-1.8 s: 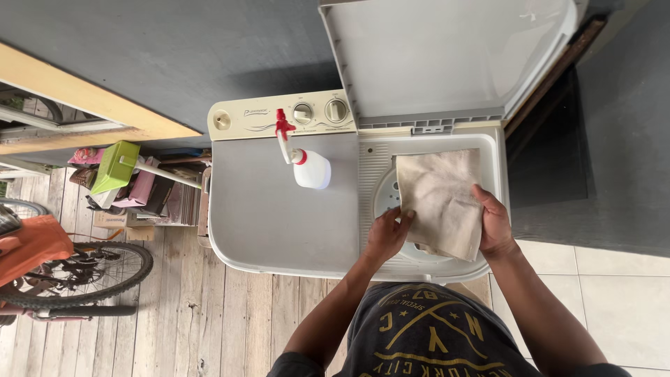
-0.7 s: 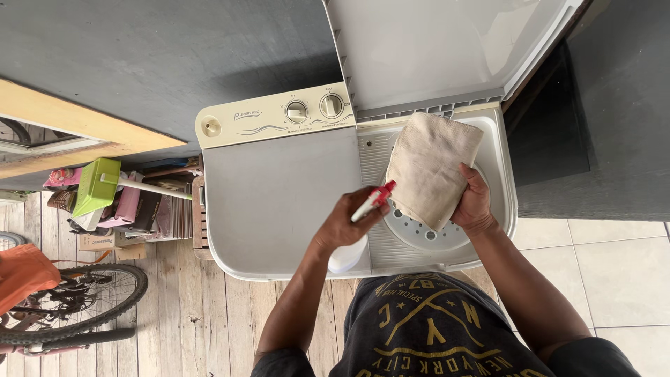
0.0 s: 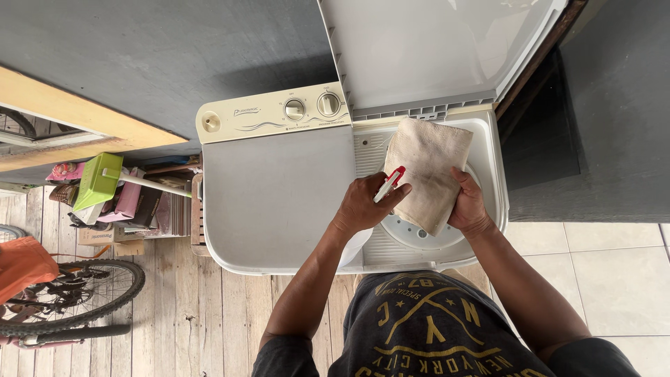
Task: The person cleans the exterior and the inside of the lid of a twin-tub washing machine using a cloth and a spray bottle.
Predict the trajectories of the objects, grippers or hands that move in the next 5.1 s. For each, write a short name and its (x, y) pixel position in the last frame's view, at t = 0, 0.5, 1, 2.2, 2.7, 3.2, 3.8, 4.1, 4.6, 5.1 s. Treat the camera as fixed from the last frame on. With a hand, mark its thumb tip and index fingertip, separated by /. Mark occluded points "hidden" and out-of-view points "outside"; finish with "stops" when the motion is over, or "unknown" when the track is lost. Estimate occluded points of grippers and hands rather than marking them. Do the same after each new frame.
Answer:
beige cleaning cloth: (427, 172) (433, 175) (439, 171) (439, 158) (446, 146) (456, 146) (504, 119) (505, 107) (510, 63) (434, 23)
white spray bottle with red nozzle: (364, 218) (357, 208) (363, 220) (372, 227) (367, 230) (299, 182) (292, 181) (298, 181) (274, 150) (274, 150)
grey washing machine lid: (431, 50) (431, 50) (431, 50) (431, 50) (431, 50) (431, 50) (431, 50) (431, 50) (431, 50) (459, 5)
left hand: (410, 189)/(392, 197) (398, 174)/(377, 188) (409, 195)/(393, 201) (424, 210)/(399, 209) (424, 231)/(401, 219) (287, 160)/(290, 146) (297, 160)/(263, 139) (298, 167)/(285, 152) (285, 28)/outside outside
right hand: (455, 168)/(432, 161) (466, 172)/(440, 164) (477, 166)/(450, 154) (499, 144)/(447, 135) (512, 134)/(460, 120) (505, 139)/(474, 120) (530, 129)/(512, 100) (528, 123)/(518, 93) (499, 78)/(507, 77) (378, 45)/outside

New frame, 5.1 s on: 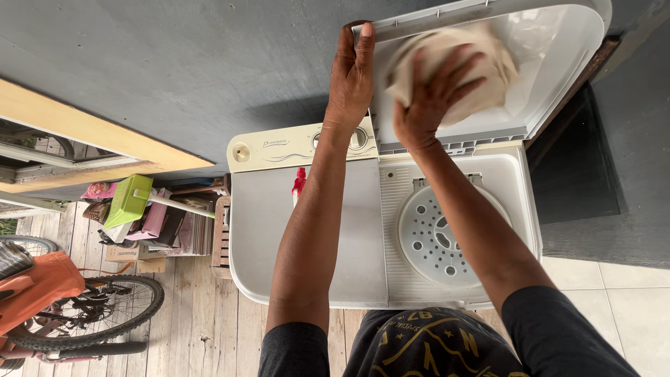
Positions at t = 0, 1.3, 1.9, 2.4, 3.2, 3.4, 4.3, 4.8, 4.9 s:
beige cleaning cloth: (452, 73) (414, 68) (417, 78) (546, 93) (437, 71) (458, 114) (432, 72) (527, 121) (498, 131)
grey washing machine lid: (476, 75) (467, 73) (470, 83) (461, 78) (460, 79) (460, 75) (470, 77) (461, 73) (463, 75)
left hand: (365, 30)/(373, 22) (361, 26)/(371, 28) (360, 33)/(366, 24) (358, 29)/(373, 32) (359, 30)/(365, 13) (357, 30)/(369, 19) (363, 31)/(364, 5) (371, 30)/(368, 5) (375, 32)/(376, 6)
right hand: (397, 91)/(425, 48) (396, 93)/(387, 88) (397, 97)/(393, 96) (498, 98)/(524, 91) (407, 108)/(417, 76) (436, 133)/(437, 110) (409, 99)/(415, 69) (492, 120)/(509, 116) (474, 129)/(487, 125)

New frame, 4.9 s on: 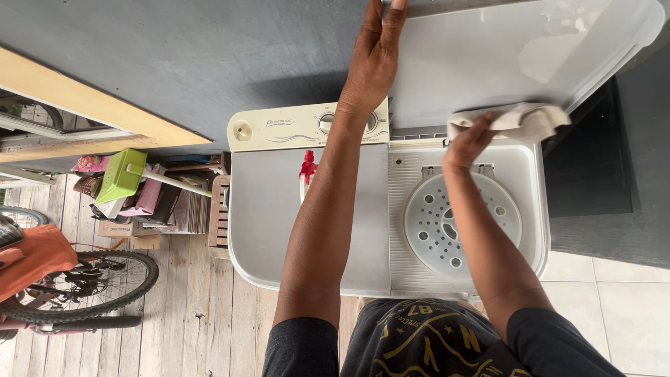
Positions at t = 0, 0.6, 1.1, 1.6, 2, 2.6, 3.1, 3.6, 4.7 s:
beige cleaning cloth: (515, 120) (443, 117) (569, 57) (509, 102) (427, 80) (443, 44) (602, 51) (584, 58) (463, 107)
grey washing machine lid: (505, 61) (502, 58) (511, 65) (502, 59) (502, 57) (501, 53) (490, 60) (499, 66) (503, 60)
left hand: (397, 8)/outside (389, 12)/outside (401, 16)/outside (386, 7)/outside (384, 8)/outside (382, 5)/outside (381, 4)/outside (390, 7)/outside (382, 9)/(394, 18)
right hand: (489, 117)/(503, 113) (466, 110)/(455, 103) (494, 61)/(541, 47) (474, 119)/(489, 93) (396, 112)/(393, 84) (406, 76)/(390, 53) (539, 73)/(583, 50) (518, 63)/(561, 47) (441, 124)/(441, 99)

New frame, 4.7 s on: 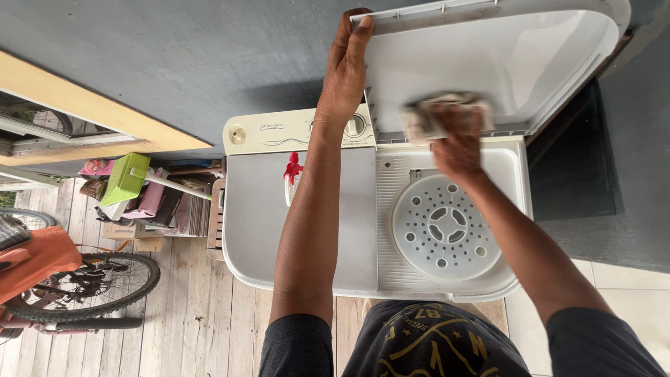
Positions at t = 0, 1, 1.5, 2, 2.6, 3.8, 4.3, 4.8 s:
beige cleaning cloth: (447, 115) (434, 60) (495, 103) (567, 59) (420, 138) (403, 33) (372, 22) (531, 7)
grey washing machine lid: (476, 71) (478, 70) (473, 71) (469, 69) (477, 74) (487, 75) (472, 87) (446, 83)
left hand: (364, 22)/(378, 30) (365, 24)/(380, 23) (364, 22)/(377, 31) (366, 24)/outside (368, 26)/(386, 16) (367, 54)/(369, 36) (358, 47)/(363, 34) (317, 40)/(342, 37)
right hand: (427, 131)/(426, 107) (405, 90)/(402, 59) (482, 120)/(472, 98) (508, 86)/(545, 63) (418, 130)/(423, 124) (385, 95)/(380, 40) (367, 54)/(361, 33) (511, 25)/(521, 13)

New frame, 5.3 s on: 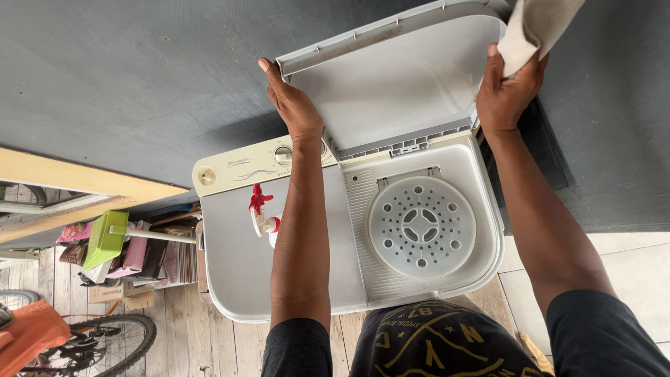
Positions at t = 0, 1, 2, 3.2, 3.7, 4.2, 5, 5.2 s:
beige cleaning cloth: (536, 29) (376, 44) (542, 167) (498, 162) (436, 235) (495, 238) (496, 225) (491, 222)
white spray bottle with red nozzle: (269, 222) (269, 222) (269, 222) (269, 222) (275, 220) (317, 263) (338, 273) (335, 272)
grey washing machine lid: (393, 84) (396, 94) (424, 170) (415, 219) stops
left hand: (265, 70)/(273, 61) (280, 72)/(264, 56) (349, 216)/(338, 196) (365, 286)/(360, 284) (283, 205)/(261, 178) (346, 245)/(344, 238) (370, 246)/(356, 249) (364, 250)/(348, 253)
right hand: (494, 44)/(512, 28) (375, 76)/(354, 47) (568, 173)/(552, 154) (482, 196)/(491, 195) (434, 253)/(433, 256) (519, 248)/(503, 243) (520, 233)/(505, 234) (514, 232)/(501, 231)

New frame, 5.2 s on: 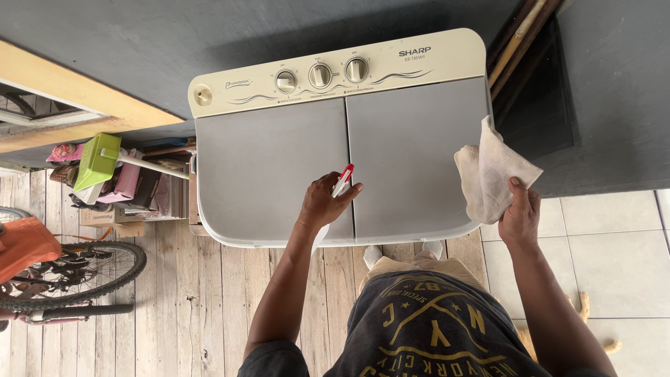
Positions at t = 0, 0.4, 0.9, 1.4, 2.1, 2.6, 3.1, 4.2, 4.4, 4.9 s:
beige cleaning cloth: (494, 173) (482, 171) (525, 161) (536, 164) (463, 151) (362, 123) (443, 110) (465, 103) (429, 117) (479, 106)
white spray bottle with red nozzle: (329, 207) (299, 215) (309, 238) (305, 217) (252, 174) (252, 175) (255, 173) (253, 172) stops
left hand: (361, 186)/(345, 190) (329, 193)/(317, 194) (366, 245)/(350, 224) (346, 219)/(340, 198) (233, 145)/(237, 136) (243, 156)/(241, 148) (248, 153)/(247, 146) (245, 153)/(244, 145) (255, 152)/(256, 147) (249, 147)/(251, 142)
right hand: (516, 182)/(502, 183) (503, 178)/(490, 177) (547, 176)/(540, 161) (560, 181)/(552, 169) (427, 170)/(443, 143) (347, 143)/(347, 117) (418, 118)/(436, 104) (453, 127)/(453, 102) (412, 129)/(417, 108) (456, 133)/(459, 109)

